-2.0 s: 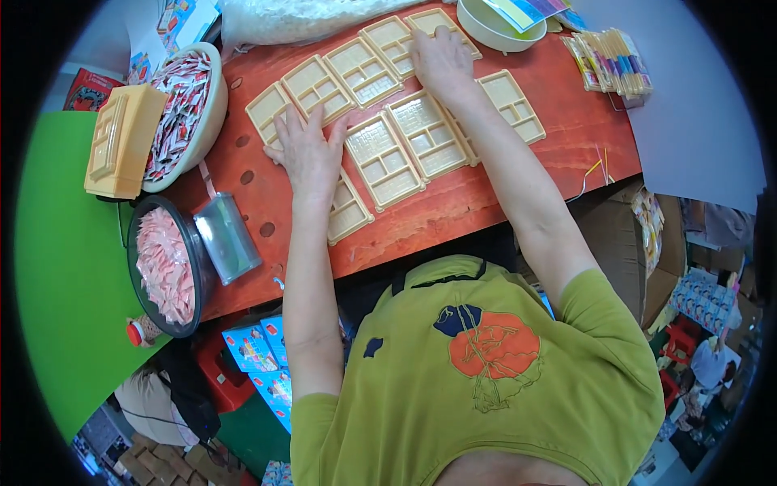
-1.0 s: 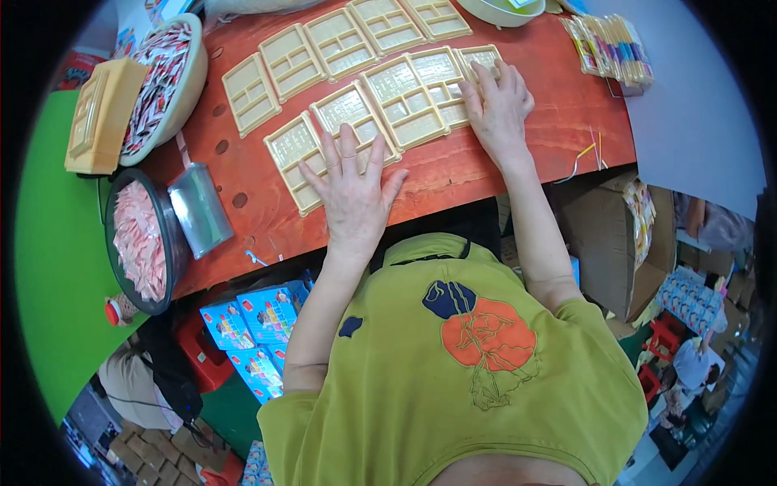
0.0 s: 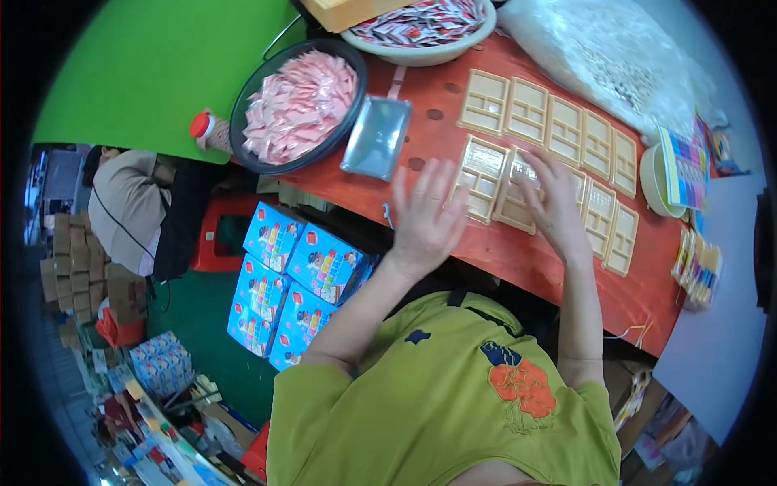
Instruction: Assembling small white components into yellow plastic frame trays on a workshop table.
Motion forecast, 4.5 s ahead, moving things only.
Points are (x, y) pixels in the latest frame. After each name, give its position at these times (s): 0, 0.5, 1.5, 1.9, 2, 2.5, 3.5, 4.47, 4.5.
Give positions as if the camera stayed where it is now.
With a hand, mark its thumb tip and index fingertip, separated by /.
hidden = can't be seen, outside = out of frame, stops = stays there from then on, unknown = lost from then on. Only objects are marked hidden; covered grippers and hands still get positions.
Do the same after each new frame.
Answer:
white plastic bowl: (660, 181) (660, 181) (654, 190) (659, 234) (660, 236) (661, 242) stops
colorful printed sheet: (686, 168) (686, 168) (686, 175) (687, 201) (687, 202) (680, 194) stops
bunch of small yellow sticks: hidden hidden hidden hidden hidden (655, 250) (478, 202) (464, 214) (471, 215)
left hand: (457, 209)/(460, 182) (346, 159)/(348, 142) (569, 241)/(586, 236) (598, 281)/(611, 269) (597, 283)/(610, 272) (579, 272)/(588, 262) (474, 194)/(476, 195) (461, 203)/(459, 203) (469, 204)/(467, 204)
right hand: (522, 180)/(528, 155) (398, 187)/(388, 161) (668, 218)/(664, 216) (662, 263)/(661, 261) (660, 257)/(659, 256) (662, 249)/(661, 247) (499, 199)/(492, 193) (507, 207)/(510, 201) (507, 210)/(510, 204)

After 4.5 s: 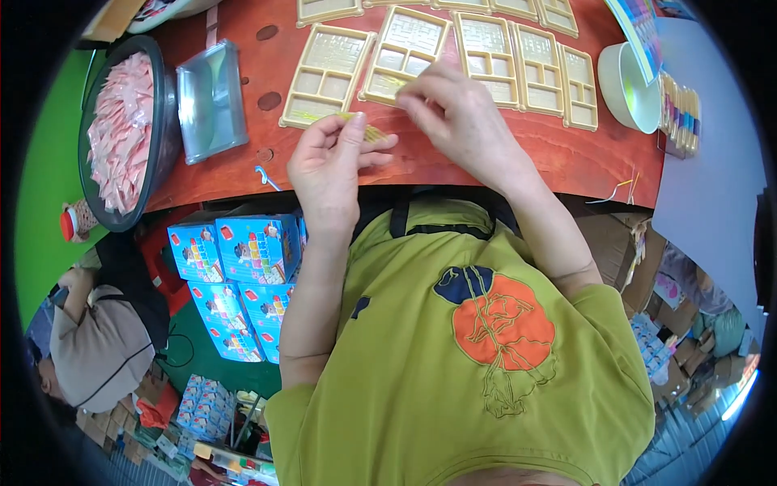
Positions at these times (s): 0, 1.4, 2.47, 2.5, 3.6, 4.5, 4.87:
left hand: (354, 116)/(355, 116) (537, 150)/(548, 135) (534, 153)/(540, 135) (534, 154)/(540, 135) (535, 160)/(541, 143) (477, 170)/(474, 149) (478, 171)/(473, 148)
right hand: (410, 101)/(412, 92) (634, 100)/(635, 98) (582, 117)/(584, 110) (584, 118)/(586, 111) (610, 88)/(609, 89) outside (572, 17)/(573, 15)

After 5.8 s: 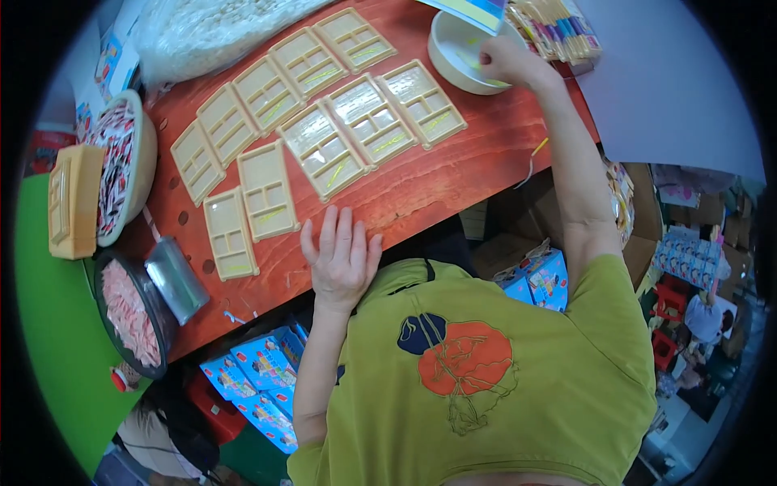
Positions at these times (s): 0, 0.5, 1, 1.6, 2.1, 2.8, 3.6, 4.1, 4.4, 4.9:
yellow plastic tray: (231, 233) (231, 233) (245, 220) (225, 230) (225, 230) (225, 230) (225, 230) (225, 230) (225, 230) (217, 221)
yellow plastic tray: (268, 190) (268, 190) (279, 182) (271, 191) (271, 191) (271, 191) (271, 191) (271, 191) (262, 204) (249, 217)
yellow plastic tray: (323, 149) (323, 149) (323, 149) (323, 149) (323, 149) (323, 149) (323, 149) (311, 171) (314, 184) (300, 172)
yellow plastic tray: (370, 119) (370, 119) (370, 119) (370, 119) (370, 119) (370, 119) (370, 119) (357, 139) (353, 140) (351, 143)
yellow plastic tray: (422, 103) (422, 103) (422, 103) (422, 103) (422, 103) (422, 103) (432, 96) (403, 110) (400, 116) (408, 128)
bunch of small yellow sticks: (484, 66) (309, 98) (202, 184) (217, 233) (219, 234) (340, 115) hidden hidden hidden hidden
left hand: (373, 237)/(358, 224) (286, 148)/(283, 128) (189, 173)/(191, 161) (209, 224)/(207, 221) (209, 225)/(218, 219) (352, 108)/(362, 109) (391, 69)/(380, 55) (380, 205)/(362, 178) (335, 230)/(306, 206) (281, 236)/(243, 224)
right hand: (486, 68)/(486, 61) (322, 94)/(328, 85) (222, 130)/(211, 126) (233, 111)/(229, 108) (218, 152)/(218, 146) (370, 94)/(357, 92) (462, 114)/(455, 98) (386, 153)/(375, 128) (379, 154)/(370, 128) (311, 211)/(290, 185)

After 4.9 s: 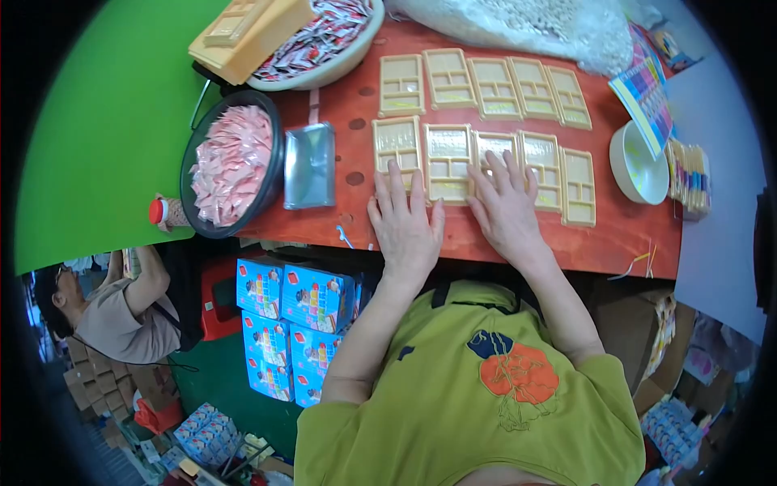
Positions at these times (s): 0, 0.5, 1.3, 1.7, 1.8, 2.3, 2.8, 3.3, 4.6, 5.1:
bunch of pink packets: hidden hidden (227, 165) (209, 160) (206, 166) (372, 154) (367, 201) (414, 225) (496, 194) hidden
left hand: (435, 201)/(413, 169) (259, 156)/(234, 140) (253, 168)/(239, 138) (218, 163)/(216, 158) (213, 161)/(210, 156) (361, 141)/(359, 130) (366, 187)/(370, 179) (411, 200)/(410, 191) (481, 171)/(504, 176) (314, 158)/(306, 151)
right hand: (474, 199)/(473, 168) (492, 200)/(486, 175) (465, 196)/(456, 175) (471, 198)/(463, 180) (468, 196)/(459, 178) (378, 144)/(373, 130) (400, 170)/(397, 159) (454, 170)/(456, 169) (513, 213)/(510, 199) (540, 203)/(539, 193)

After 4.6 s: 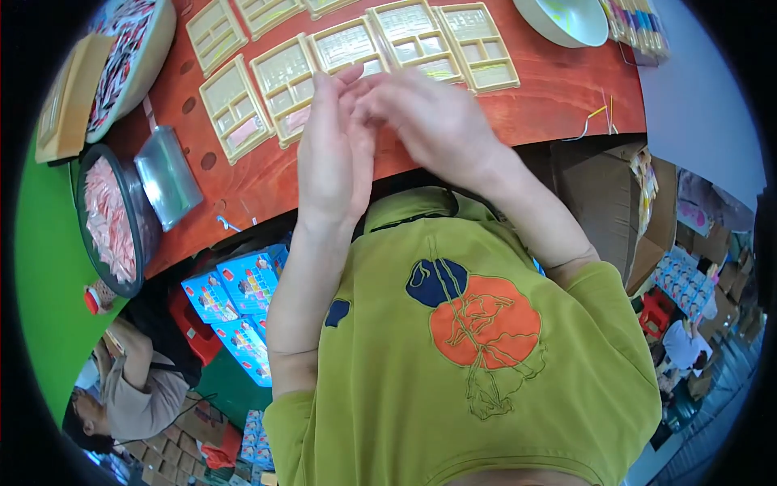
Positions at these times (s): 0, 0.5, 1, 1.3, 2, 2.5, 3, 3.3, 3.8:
bunch of pink packets: hidden hidden (113, 217) (95, 240) (392, 100) (420, 96) (376, 92) (345, 64) (342, 20)
left hand: (315, 78)/(360, 68) (147, 178)/(140, 174) (130, 209)/(119, 206) (104, 237)/(104, 238) (401, 100)/(400, 98) (429, 105)/(427, 105) (396, 90)/(396, 86) (358, 56)/(361, 53) (331, 18)/(341, 13)
right hand: (387, 108)/(373, 92) (434, 80)/(428, 69) (426, 77)/(409, 63) (417, 74)/(399, 62) (428, 85)/(418, 79) (495, 72)/(497, 55) (454, 17)/(447, 7) outside outside/(371, 3)

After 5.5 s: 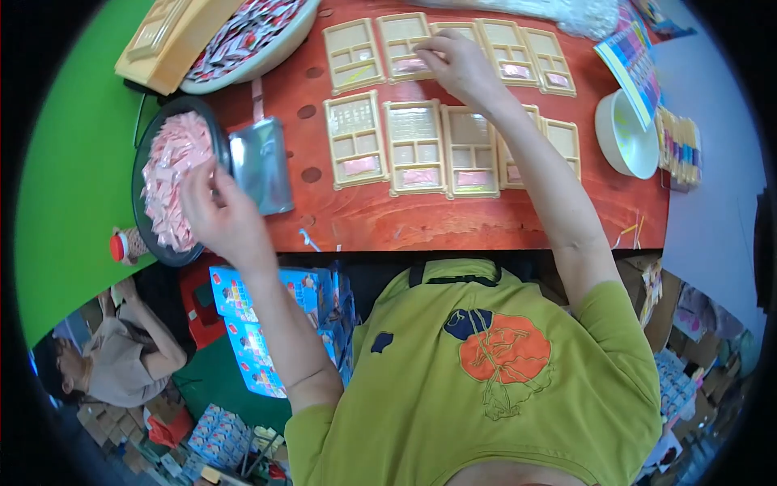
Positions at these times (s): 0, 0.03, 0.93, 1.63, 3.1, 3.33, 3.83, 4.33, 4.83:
pink packet: hidden hidden (186, 190) (324, 135) (347, 70) (347, 70) (347, 70) (347, 70) hidden
bunch of red and white sachets: hidden hidden hidden hidden (231, 39) (206, 34) (340, 96) (348, 165) (377, 219)
red and white sachet: hidden hidden hidden hidden hidden hidden (375, 100) (445, 163) (416, 172)
left hand: (235, 164)/(227, 152) (217, 176)/(206, 164) (202, 197)/(192, 194) (327, 149)/(322, 144) (246, 45)/(246, 43) (217, 42)/(219, 43) (318, 106)/(325, 100) (341, 176)/(347, 165) (375, 234)/(380, 216)
right hand: (412, 56)/(412, 47) (414, 55)/(414, 47) (372, 97)/(367, 90) (328, 126)/(321, 123) (407, 107)/(401, 98) (401, 96)/(394, 90) (390, 94)/(375, 74) (458, 155)/(452, 144) (434, 163)/(432, 152)

